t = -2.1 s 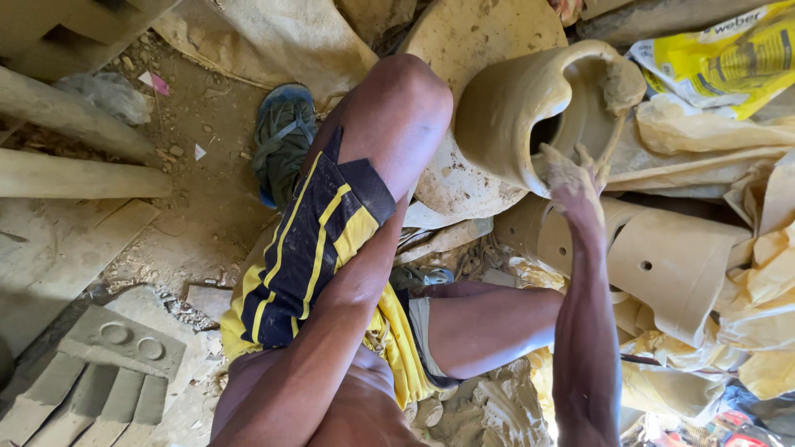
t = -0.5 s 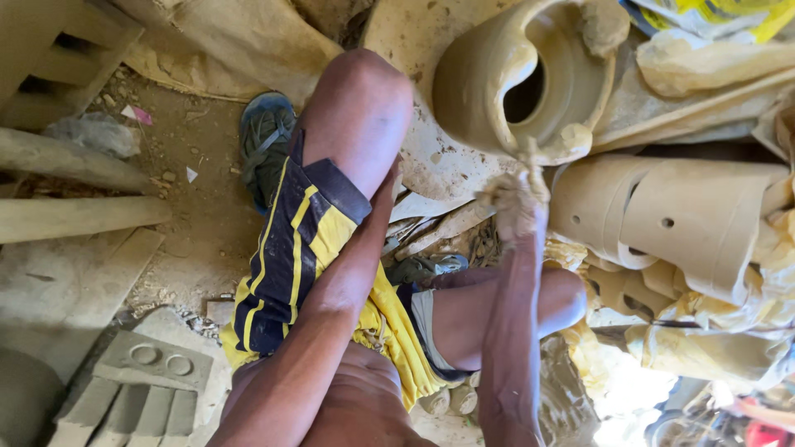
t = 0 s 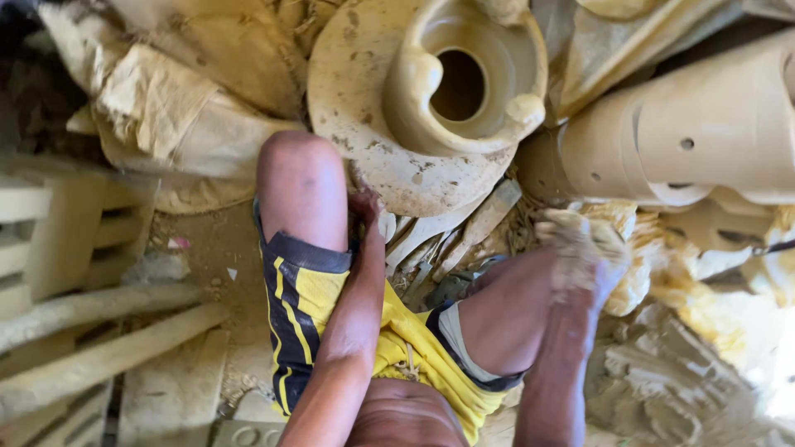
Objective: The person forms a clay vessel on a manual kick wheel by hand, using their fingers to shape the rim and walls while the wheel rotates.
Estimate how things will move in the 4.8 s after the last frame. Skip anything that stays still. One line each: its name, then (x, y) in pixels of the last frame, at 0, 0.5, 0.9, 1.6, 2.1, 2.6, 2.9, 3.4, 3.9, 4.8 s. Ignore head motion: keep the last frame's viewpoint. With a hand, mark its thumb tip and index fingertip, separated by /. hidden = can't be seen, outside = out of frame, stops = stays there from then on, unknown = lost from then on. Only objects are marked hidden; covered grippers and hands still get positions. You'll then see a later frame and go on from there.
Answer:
round pottery wheel: (416, 93) (403, 85) (399, 72) (419, 84) (411, 100) (420, 92) (412, 85) (419, 93) (425, 88) (421, 94)
wet clay vessel with three rim knobs: (463, 75) (463, 75) (463, 75) (463, 75) (463, 75) (463, 75) (463, 75) (471, 65) stops
left hand: (370, 181)/(365, 183) (345, 154)/(342, 158) (345, 160)/(340, 166) (342, 154)/(335, 159) (336, 154)/(328, 159) (330, 144)/(322, 150) (344, 147)/(334, 154) (355, 138)/(344, 146) (383, 173)/(367, 163) (378, 166)/(365, 150)
right hand: (581, 219)/(573, 218) (732, 302)/(725, 294) (726, 340)/(751, 330) (642, 295)/(636, 306) (608, 243)/(612, 243) (657, 276)/(665, 272) (725, 273)/(759, 263) (489, 109)/(497, 97) (490, 117)/(481, 110) (446, 148)/(463, 127)

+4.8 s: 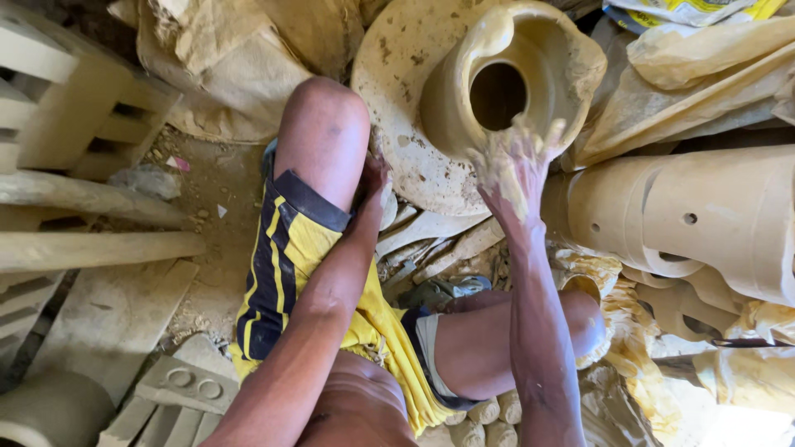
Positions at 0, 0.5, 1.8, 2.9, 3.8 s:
left hand: (391, 158)/(383, 138) (386, 166)/(374, 159) (392, 153)/(371, 157) (388, 149)/(370, 142) (368, 156)/(369, 140)
right hand: (469, 153)/(490, 139) (444, 134)/(482, 90) (495, 158)/(548, 125) (514, 144)/(537, 135) (527, 127)/(522, 128)

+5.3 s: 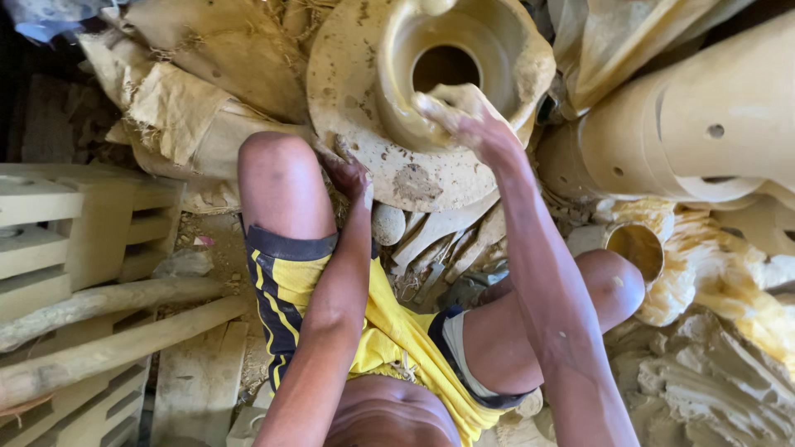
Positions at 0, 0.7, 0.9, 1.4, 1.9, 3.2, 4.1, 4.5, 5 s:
wet clay vessel with three rim knobs: (460, 68) (462, 67) (459, 71) (458, 69) (455, 76) (457, 66) (445, 69) (466, 70) (475, 43)
left hand: (345, 145)/(316, 143) (345, 148)/(321, 149) (347, 152)/(320, 152) (347, 153)/(320, 155) (346, 151)/(320, 156) (357, 162)/(327, 158) (367, 176)/(337, 169) (367, 163)/(337, 156) (361, 162)/(332, 149)
right hand: (424, 119)/(439, 121) (441, 107)/(467, 95) (426, 90)/(423, 110) (431, 119)/(433, 102) (449, 178)/(478, 137) (433, 127)/(475, 105) (479, 102)/(478, 88) (488, 133)/(531, 119) (523, 106)/(545, 93)

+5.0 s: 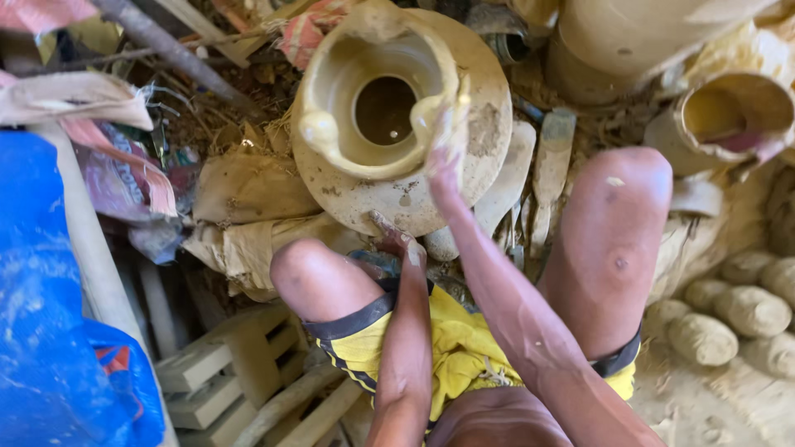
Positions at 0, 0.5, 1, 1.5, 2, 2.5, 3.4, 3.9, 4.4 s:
round pottery wheel: (401, 124) (392, 130) (386, 125) (398, 133) (400, 132) (393, 135) stops
wet clay vessel with three rim knobs: (380, 94) (365, 105) (363, 99) (373, 107) (376, 105) (369, 113) stops
left hand: (392, 215)/(367, 219) (398, 217)/(373, 217) (408, 222)/(386, 219) (411, 224)/(390, 222) (375, 219)/(369, 222) (368, 217)/(352, 223) (364, 216)/(336, 232) (364, 214)/(347, 231) (372, 209)/(351, 225)
right hand: (446, 109)/(467, 78) (434, 82)/(438, 64) (392, 123)/(442, 95) (401, 170)/(444, 130) (426, 144)/(456, 100) (434, 134)/(447, 104) (433, 112)/(438, 106) (436, 126)/(446, 104) (431, 95)/(432, 76)

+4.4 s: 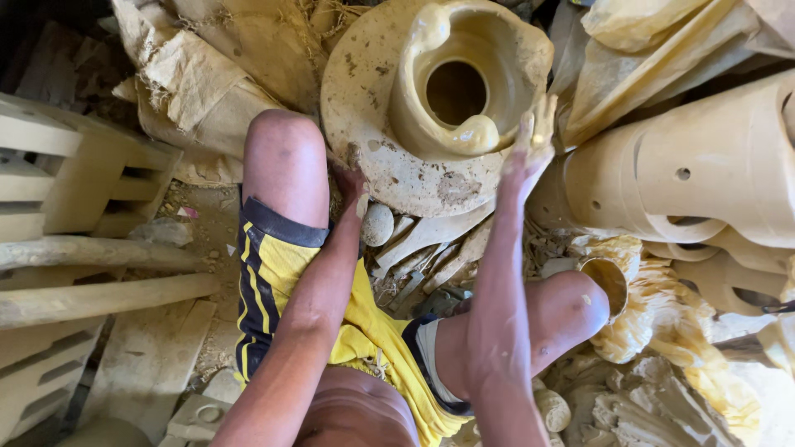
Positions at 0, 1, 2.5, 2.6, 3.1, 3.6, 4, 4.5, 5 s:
wet clay vessel with three rim knobs: (470, 81) (466, 76) (457, 76) (455, 78) (461, 88) (459, 74) (460, 82) (454, 82) (440, 79)
left hand: (359, 150)/(326, 146) (365, 158)/(336, 158) (383, 175)/(360, 167) (386, 177)/(363, 167) (359, 146)/(338, 143) (372, 157)/(349, 158) (367, 152)/(360, 152) (378, 165)/(368, 160) (382, 171)/(366, 167)
right hand: (531, 115)/(536, 102) (500, 141)/(516, 126) (434, 143)/(456, 133) (435, 154)/(457, 142) (443, 170)/(461, 138) (483, 116)/(489, 107) (448, 145)/(452, 135) (432, 153)/(451, 132) (439, 169)/(460, 135)

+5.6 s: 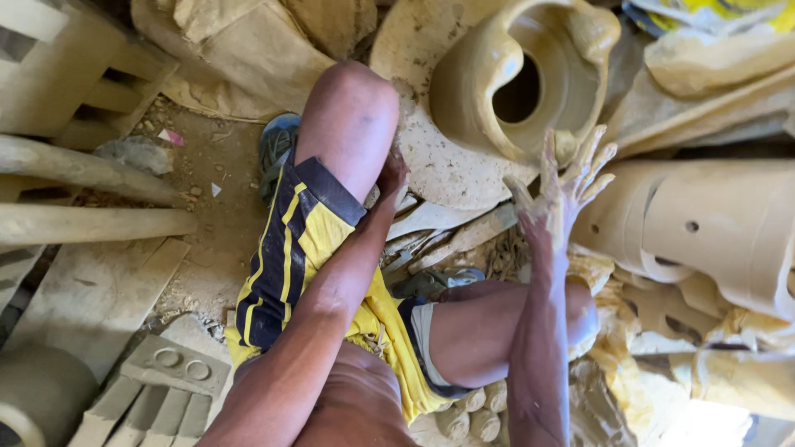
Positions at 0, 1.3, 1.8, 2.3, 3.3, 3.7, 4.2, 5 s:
round pottery wheel: (472, 94) (478, 99) (463, 70) (463, 64) (475, 93) (486, 94) (495, 87) (484, 92)
wet clay vessel with three rim knobs: (524, 79) (536, 82) (547, 61) (547, 61) (547, 61) (551, 79) (555, 73) (548, 74)
left hand: (401, 145)/(383, 133) (395, 130)/(390, 115) (408, 134)/(390, 128) (367, 111)/(353, 106) (380, 122)/(361, 113) (401, 133)/(393, 113) (408, 134)/(412, 113) (401, 125)/(387, 132)
right hand: (499, 186)/(534, 140) (572, 146)/(593, 129) (690, 201)/(688, 195) (594, 264)/(598, 258) (716, 342)/(740, 346) (546, 179)/(584, 147) (547, 148)/(549, 133) (542, 131)/(544, 122)

